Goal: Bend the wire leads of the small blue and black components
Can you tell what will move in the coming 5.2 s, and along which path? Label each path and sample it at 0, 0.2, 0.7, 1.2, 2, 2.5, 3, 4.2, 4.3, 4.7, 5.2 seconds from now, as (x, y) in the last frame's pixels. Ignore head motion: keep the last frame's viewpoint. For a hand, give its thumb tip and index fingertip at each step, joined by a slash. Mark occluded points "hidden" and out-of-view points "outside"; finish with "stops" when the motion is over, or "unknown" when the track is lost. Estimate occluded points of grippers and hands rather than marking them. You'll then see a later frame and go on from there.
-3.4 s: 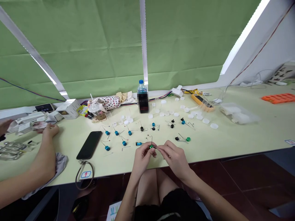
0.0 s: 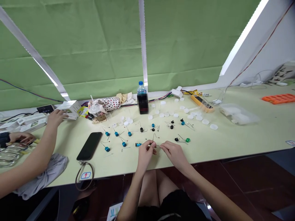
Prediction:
green component: hidden hidden (156, 141) (153, 143) (152, 145) (150, 144) (151, 144) (155, 149) (156, 151) (155, 151) (153, 149)
thin metal wire lead: (153, 139) (153, 134) (154, 134) (152, 134) (162, 139) (163, 140) (163, 140) (163, 140) (163, 140) (163, 140) hidden
left hand: (156, 143)/(156, 147) (157, 137)/(158, 142) (156, 136)/(160, 137) (153, 136)/(157, 137) (159, 141)/(162, 145) (151, 141)/(153, 140) (153, 144)/(154, 143) (156, 151)/(158, 151) (154, 151)/(157, 156) (151, 149)/(154, 154) (151, 149)/(155, 151)
right hand: (161, 146)/(160, 151) (165, 144)/(165, 146) (164, 139)/(161, 140) (163, 140)/(160, 141) (165, 132)/(163, 136) (166, 135)/(163, 138) (165, 135)/(163, 137) (158, 145)/(159, 157) (158, 148)/(159, 158) (158, 148)/(157, 157) (158, 150)/(157, 147)

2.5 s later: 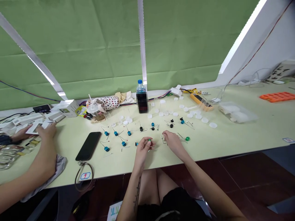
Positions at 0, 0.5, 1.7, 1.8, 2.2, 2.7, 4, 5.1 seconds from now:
green component: (150, 143) (151, 144) (155, 149) (156, 150) (155, 150) (154, 149) (150, 148) (150, 149)
left hand: (152, 141)/(153, 139) (153, 144)/(155, 142) (156, 150)/(159, 151) (155, 150)/(157, 155) (152, 149)/(155, 153) (151, 148)/(155, 151) (147, 147)/(152, 149) (147, 150)/(151, 148)
right hand: (166, 134)/(163, 137) (165, 134)/(163, 136) (158, 144)/(160, 157) (159, 148)/(160, 157) (159, 147)/(157, 157) (158, 149)/(157, 146) (153, 154)/(154, 140) (156, 156)/(157, 143)

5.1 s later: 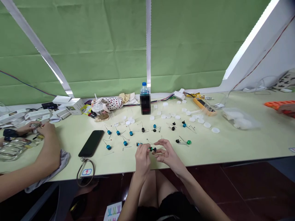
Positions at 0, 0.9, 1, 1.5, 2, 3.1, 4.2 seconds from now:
green component: (151, 149) (154, 152) (156, 153) (155, 152) hidden (161, 144) (161, 144)
blue and black component: (139, 144) (139, 144) (139, 144) (139, 144) (139, 144) hidden (139, 151)
small black cap: (155, 150) (158, 153) (160, 155) (168, 150) (169, 141) (166, 140) (166, 140)
left hand: (148, 149)/(152, 148) (150, 150)/(155, 152) (152, 153)/(157, 153) (153, 147)/(154, 156) (158, 146)/(163, 147) (140, 146)/(145, 143) (140, 150)/(140, 148)
right hand: (157, 156)/(158, 143) (160, 152)/(157, 147) (163, 147)/(156, 156) (171, 152)/(165, 152) (171, 140)/(169, 141) (153, 150)/(153, 152) (149, 150)/(145, 151)

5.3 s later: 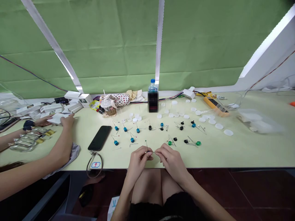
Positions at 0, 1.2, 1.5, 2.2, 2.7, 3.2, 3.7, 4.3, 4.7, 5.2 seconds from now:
thin metal hex key: (154, 153) (154, 151) (150, 152) (149, 148) (150, 149) (152, 149) hidden hidden hidden hidden
thin metal wire lead: (147, 144) (145, 144) (143, 143) (143, 140) (145, 141) (143, 141) (140, 141) (144, 140) (144, 138) (149, 135)
left hand: (151, 152)/(154, 155) (149, 152)/(151, 155) (148, 151)/(150, 154) (146, 147)/(149, 151) (147, 148)/(150, 151) (145, 149)/(149, 151) (145, 146)/(146, 149) (150, 145)/(150, 147) (149, 142)/(150, 146) (153, 138)/(156, 142)
right hand: (159, 152)/(156, 155) (159, 145)/(156, 163) (153, 151)/(152, 157) (152, 147)/(150, 153) (152, 147)/(156, 157) (155, 143)/(156, 156) (161, 149)/(155, 146) (156, 145)/(152, 145) (152, 144)/(150, 145) (155, 142)/(152, 142)

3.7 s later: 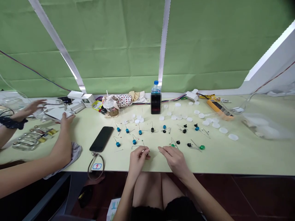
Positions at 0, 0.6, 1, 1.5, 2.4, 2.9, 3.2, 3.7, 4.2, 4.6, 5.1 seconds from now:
thin metal wire lead: (143, 143) (147, 142) (147, 140) (152, 138) (155, 145) (159, 144) (159, 143) (156, 142) hidden hidden hidden
left hand: (148, 149)/(149, 152) (153, 148)/(153, 150) (153, 145)/(153, 149) (156, 140)/(159, 145) (156, 148)/(158, 152) (155, 150)/(156, 149) (158, 153)/(158, 149) (155, 154)/(155, 151) (155, 154)/(155, 151) (155, 154)/(154, 149) (154, 152)/(151, 147)
right hand: (164, 152)/(158, 149) (159, 148)/(155, 148) (155, 148)/(153, 148) (158, 145)/(155, 145) (157, 139)/(153, 141) (168, 142)/(165, 140) (168, 144)/(165, 141) (163, 137)/(161, 141) (163, 141)/(162, 143) (163, 144)/(161, 145) (159, 149)/(157, 147)

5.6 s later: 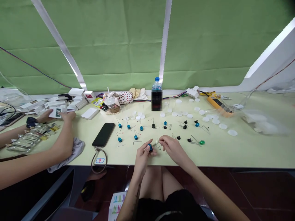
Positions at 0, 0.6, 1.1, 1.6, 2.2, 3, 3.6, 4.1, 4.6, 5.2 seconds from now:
blue and black component: (150, 147) (154, 149) (154, 148) (155, 147) (157, 147) (153, 145) (154, 146) (155, 147) stops
left hand: (149, 144)/(152, 140) (153, 149)/(155, 148) (153, 149)/(153, 146) (153, 147)/(153, 145) (155, 146)/(155, 144) (151, 144)/(151, 142) (152, 145)/(151, 142) (152, 145)/(152, 144) (153, 145)/(152, 148) (154, 145)/(152, 147)
right hand: (161, 141)/(160, 146) (157, 142)/(158, 155) (160, 145)/(152, 154) (158, 150)/(157, 146) (161, 144)/(157, 152) (159, 145)/(156, 142) (158, 150)/(156, 142) (159, 149)/(155, 146) (158, 152)/(154, 151) (160, 151)/(156, 149)

